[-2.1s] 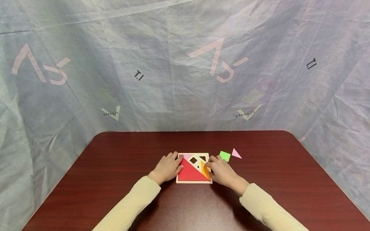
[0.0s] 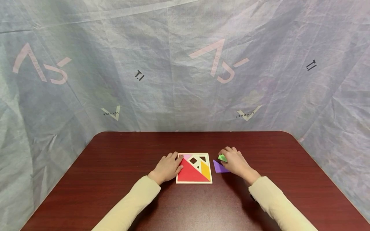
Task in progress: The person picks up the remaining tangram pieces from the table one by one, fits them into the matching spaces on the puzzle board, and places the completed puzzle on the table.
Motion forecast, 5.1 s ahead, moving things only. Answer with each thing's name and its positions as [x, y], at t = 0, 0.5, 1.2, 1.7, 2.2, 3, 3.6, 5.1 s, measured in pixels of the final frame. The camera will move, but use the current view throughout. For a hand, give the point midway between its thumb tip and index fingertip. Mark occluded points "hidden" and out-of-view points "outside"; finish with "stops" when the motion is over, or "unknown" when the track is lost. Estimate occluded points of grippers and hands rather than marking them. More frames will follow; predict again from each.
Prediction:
right hand: [221, 159] [223, 157] [225, 158] [225, 157] [226, 158] [227, 158] [227, 157] [228, 154]

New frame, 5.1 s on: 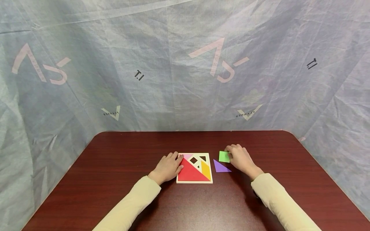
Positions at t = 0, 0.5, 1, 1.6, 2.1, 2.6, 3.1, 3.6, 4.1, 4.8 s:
green square tangram piece: [224, 157] [224, 155] [221, 154] [215, 155] [210, 157] [204, 158] [200, 159] [196, 160] [193, 160] [193, 159]
right hand: [228, 154] [228, 153] [225, 152] [220, 153] [213, 153] [207, 155] [203, 157] [199, 157] [197, 155] [194, 155]

